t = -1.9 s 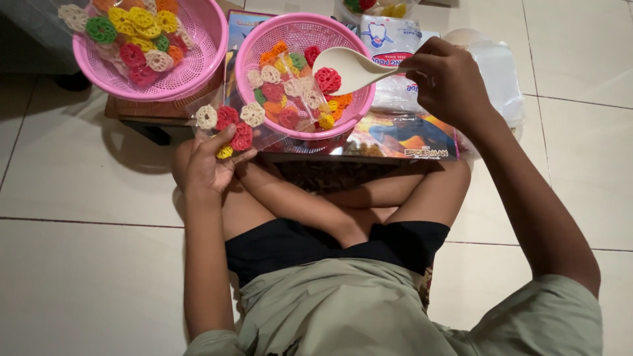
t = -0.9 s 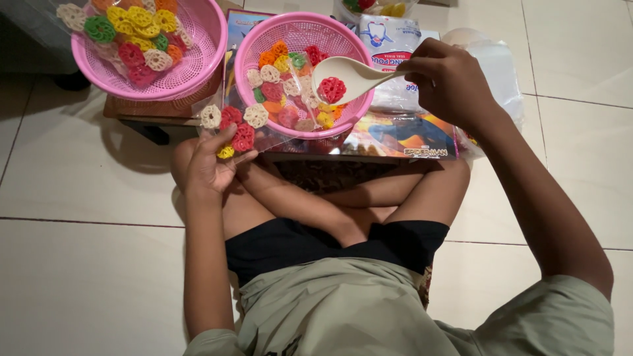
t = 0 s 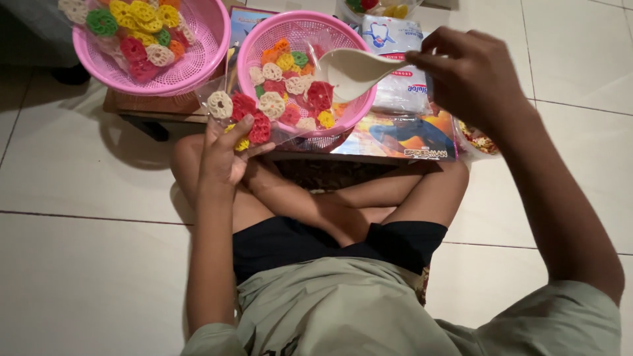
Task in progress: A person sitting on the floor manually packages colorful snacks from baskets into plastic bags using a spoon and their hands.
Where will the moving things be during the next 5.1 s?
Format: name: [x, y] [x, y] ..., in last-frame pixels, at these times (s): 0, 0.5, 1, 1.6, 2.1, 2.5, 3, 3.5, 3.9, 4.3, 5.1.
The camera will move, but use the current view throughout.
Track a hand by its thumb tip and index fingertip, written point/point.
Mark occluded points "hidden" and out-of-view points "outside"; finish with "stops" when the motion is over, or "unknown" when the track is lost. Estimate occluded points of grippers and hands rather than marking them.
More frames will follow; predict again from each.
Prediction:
white plastic spoon: [360, 71] [367, 48] [360, 56] [360, 62] [356, 69] [351, 62] [335, 74] [310, 90] stops
clear plastic bag with a few crackers: [265, 101] [268, 92] [272, 90] [277, 92] [279, 93] [281, 91] [265, 84] [273, 83] [291, 94] [296, 98] [299, 99]
red flower-shaped cracker: [319, 95] [309, 94] [306, 95] [311, 95] [309, 98] [311, 95] [291, 85] [303, 85] [322, 102] [325, 115] [327, 120]
left hand: [249, 121]/[239, 96] [249, 117]/[232, 93] [255, 115]/[239, 87] [262, 114]/[251, 89] [264, 116]/[245, 86] [266, 117]/[241, 94] [247, 104]/[230, 92] [257, 106]/[245, 95] [274, 111]/[256, 94] [282, 118]/[260, 100] [287, 114]/[267, 98]
right hand: [429, 63]/[408, 56] [433, 49]/[428, 36] [434, 49]/[416, 45] [423, 61]/[412, 50] [425, 62]/[406, 60] [420, 62]/[403, 53] [380, 86]/[371, 80] [346, 86]/[332, 68] [336, 83]/[330, 77] [334, 104]/[333, 87] [335, 114]/[330, 87]

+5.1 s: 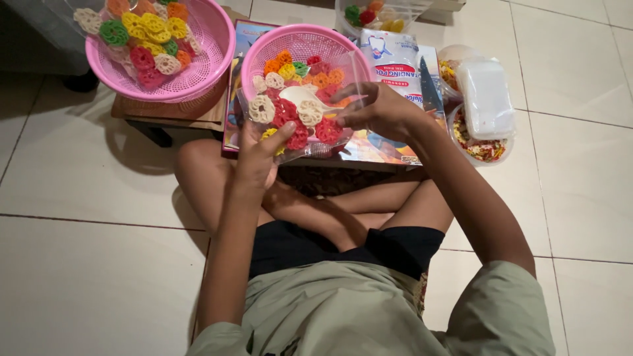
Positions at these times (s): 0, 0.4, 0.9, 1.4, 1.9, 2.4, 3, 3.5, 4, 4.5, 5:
white plastic spoon: [315, 102] [315, 102] [315, 102] [315, 102] [310, 85] [298, 77] [301, 90] [294, 86] [344, 74] [344, 84] [349, 82]
clear plastic bag with a few crackers: [302, 109] [301, 108] [298, 109] [266, 106] [216, 109] [212, 110] [221, 108] [226, 109] [241, 112] [249, 114] [251, 115]
red flower-shaped cracker: [328, 130] [325, 130] [324, 132] [282, 127] [242, 125] [236, 126] [244, 124] [250, 128] [257, 133] [261, 136] [264, 137]
white flower-shaped cracker: hidden hidden hidden hidden hidden hidden [277, 90] [269, 88] [314, 80] [324, 93] [328, 92]
left hand: [290, 123]/[270, 107] [289, 124]/[269, 108] [298, 128]/[281, 117] [251, 128]/[245, 118] [214, 127]/[199, 126] [208, 132]/[199, 133] [217, 129]/[208, 129] [224, 127]/[212, 128] [225, 134]/[208, 142] [230, 137]/[229, 135] [232, 139]/[223, 136]
right hand: [336, 124]/[332, 98] [332, 128]/[327, 100] [335, 128]/[334, 104] [356, 67]/[354, 72] [345, 97]/[342, 91] [325, 95]/[328, 86] [334, 97]/[330, 94] [332, 99]/[326, 92] [390, 84]/[383, 71] [391, 91]/[381, 79] [400, 89]/[388, 78]

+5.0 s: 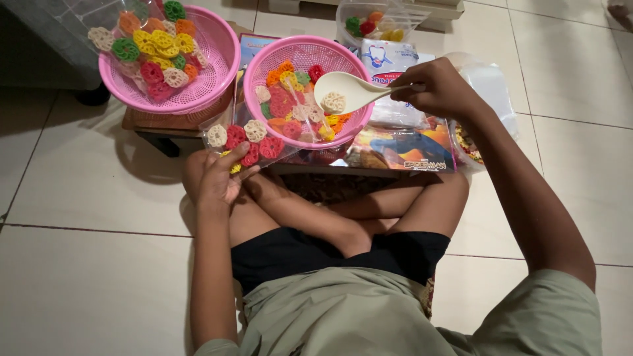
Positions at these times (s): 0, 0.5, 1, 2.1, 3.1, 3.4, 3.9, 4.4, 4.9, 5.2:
white plastic spoon: [353, 92] [357, 91] [359, 93] [354, 105] [348, 104] [341, 104] [351, 94] [336, 103] [317, 98] [311, 108]
clear plastic bag with a few crackers: [259, 126] [261, 127] [262, 128] [269, 129] [281, 127] [284, 127] [277, 127] [212, 137] [234, 131] [235, 130]
red flower-shaped cracker: [271, 147] [272, 149] [273, 150] [278, 152] [294, 146] [300, 146] [290, 147] [228, 152] [252, 148] [253, 147]
white flower-shaped cracker: [333, 102] [337, 101] [340, 103] [332, 115] [304, 123] [305, 125] [296, 124] [228, 127] [254, 125] [253, 125]
left hand: [241, 150]/[232, 146] [242, 149]/[238, 144] [243, 149]/[243, 144] [249, 149]/[246, 144] [266, 148]/[259, 136] [272, 149]/[267, 137] [262, 151]/[257, 136] [205, 151]/[195, 159] [231, 149]/[220, 149] [231, 148]/[218, 145]
right hand: [404, 98]/[392, 87] [405, 98]/[395, 86] [406, 99]/[399, 87] [403, 101]/[388, 95] [405, 93]/[389, 94] [397, 95]/[382, 96] [401, 89]/[391, 87] [375, 104]/[366, 99] [353, 103]/[347, 98] [347, 114]/[339, 107]

